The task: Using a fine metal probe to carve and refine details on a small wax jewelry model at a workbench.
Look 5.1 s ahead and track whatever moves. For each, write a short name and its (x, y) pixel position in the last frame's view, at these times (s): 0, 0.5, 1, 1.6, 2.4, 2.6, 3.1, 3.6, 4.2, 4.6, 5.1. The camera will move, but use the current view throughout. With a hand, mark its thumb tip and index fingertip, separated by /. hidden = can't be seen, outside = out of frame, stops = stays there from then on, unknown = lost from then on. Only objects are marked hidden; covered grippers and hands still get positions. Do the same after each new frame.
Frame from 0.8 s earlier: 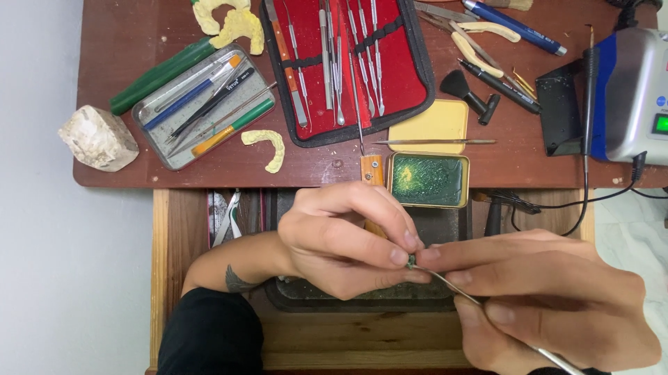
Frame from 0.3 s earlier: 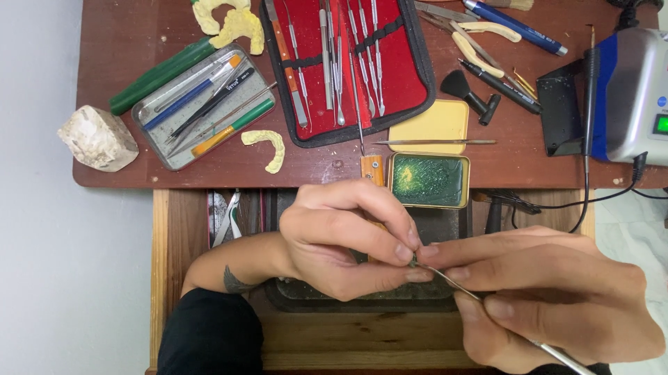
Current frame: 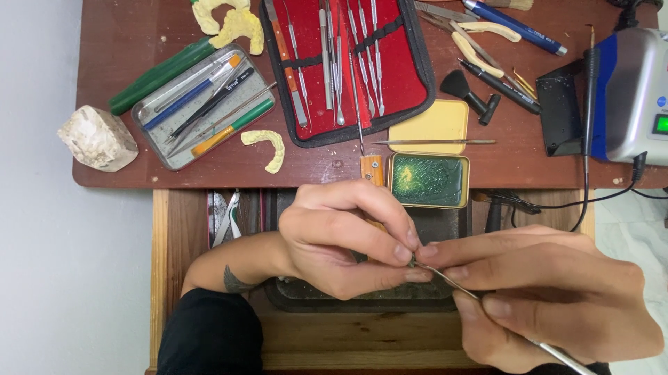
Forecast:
small green wax model: (412, 259) (413, 258) (409, 249) (402, 249) (395, 257) (392, 259) (379, 229) (415, 243) (418, 233) (418, 239) (422, 233)
thin metal carving probe: (494, 309) (499, 306) (494, 313) (476, 308) (479, 306) (483, 316) (528, 315) (504, 318) (470, 308) stops
left hand: (427, 277)/(406, 257) (423, 279)/(406, 258) (415, 261)/(395, 252) (408, 257)/(381, 258) (394, 255)/(383, 256) (416, 265)/(361, 249) (364, 238)/(397, 238) (404, 273)/(410, 239) (413, 258)/(405, 228) (415, 261)/(405, 233) (406, 241)/(409, 227)
right hand: (458, 293)/(496, 311) (460, 293)/(468, 282) (452, 293)/(494, 303) (433, 298)/(474, 298) (435, 294)/(485, 300) (443, 309)/(485, 311) (499, 280)/(512, 306) (472, 295)/(519, 309) (434, 285)/(470, 297) (429, 286)/(466, 298) (432, 282)/(459, 292)

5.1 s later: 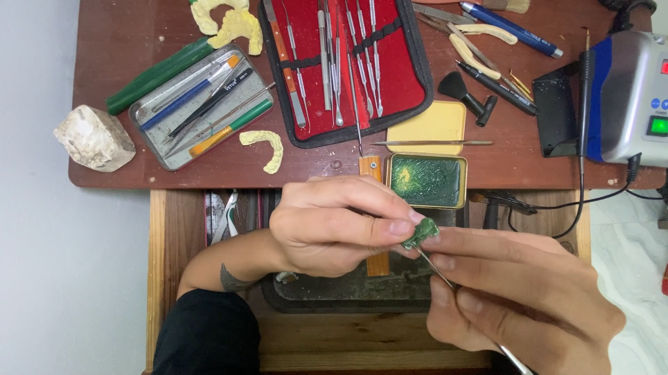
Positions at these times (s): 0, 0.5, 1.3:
left hand: (405, 240)/(407, 227) (408, 245)/(407, 227) (417, 253)/(406, 235)
right hand: (430, 281)/(458, 292) (431, 279)/(471, 288) (435, 287)/(484, 300)

